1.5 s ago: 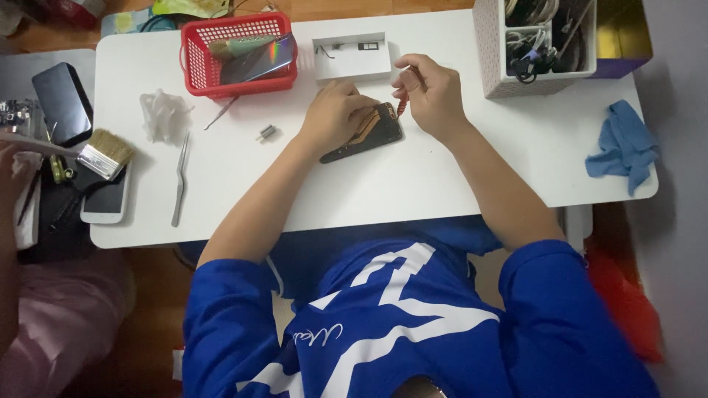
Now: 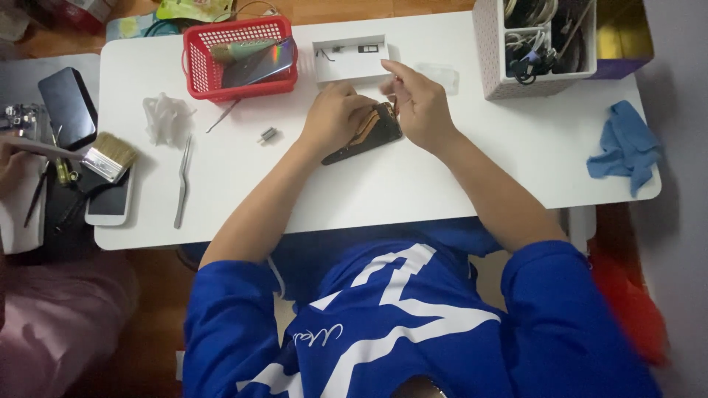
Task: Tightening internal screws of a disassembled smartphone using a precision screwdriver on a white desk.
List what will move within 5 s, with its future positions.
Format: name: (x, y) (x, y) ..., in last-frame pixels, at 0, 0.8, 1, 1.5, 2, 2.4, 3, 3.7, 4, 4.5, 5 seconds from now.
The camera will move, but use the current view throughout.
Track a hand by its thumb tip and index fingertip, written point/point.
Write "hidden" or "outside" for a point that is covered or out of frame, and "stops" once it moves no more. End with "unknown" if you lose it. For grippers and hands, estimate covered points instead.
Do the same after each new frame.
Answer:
red precision screwdriver: (397, 99) (399, 98) (398, 92) (398, 101) (399, 100) (397, 102) (398, 99) (400, 94) (403, 92) (429, 70) (438, 60)
right hand: (398, 82)/(384, 65) (406, 78)/(390, 60) (385, 85)/(384, 65) (393, 79)/(389, 68) (401, 77)/(391, 64) (394, 79)/(387, 72) (402, 78)/(389, 62) (404, 72)/(395, 53) (412, 67)/(401, 49) (450, 37)/(446, 24) (463, 30)/(459, 20)

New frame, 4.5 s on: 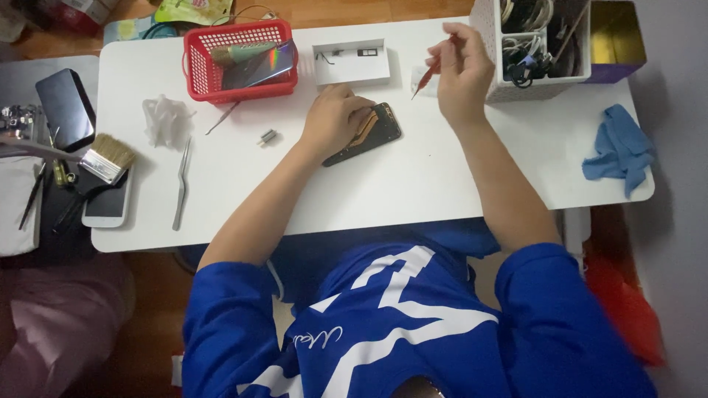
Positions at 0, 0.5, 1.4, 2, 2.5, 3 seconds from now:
red precision screwdriver: (428, 74) (437, 64) (396, 100) stops
right hand: (449, 42)/(445, 29) (461, 36)/(457, 25) (401, 79)/(397, 70) (400, 79)/(396, 72) (399, 80)/(395, 72) (392, 83)/(387, 75)

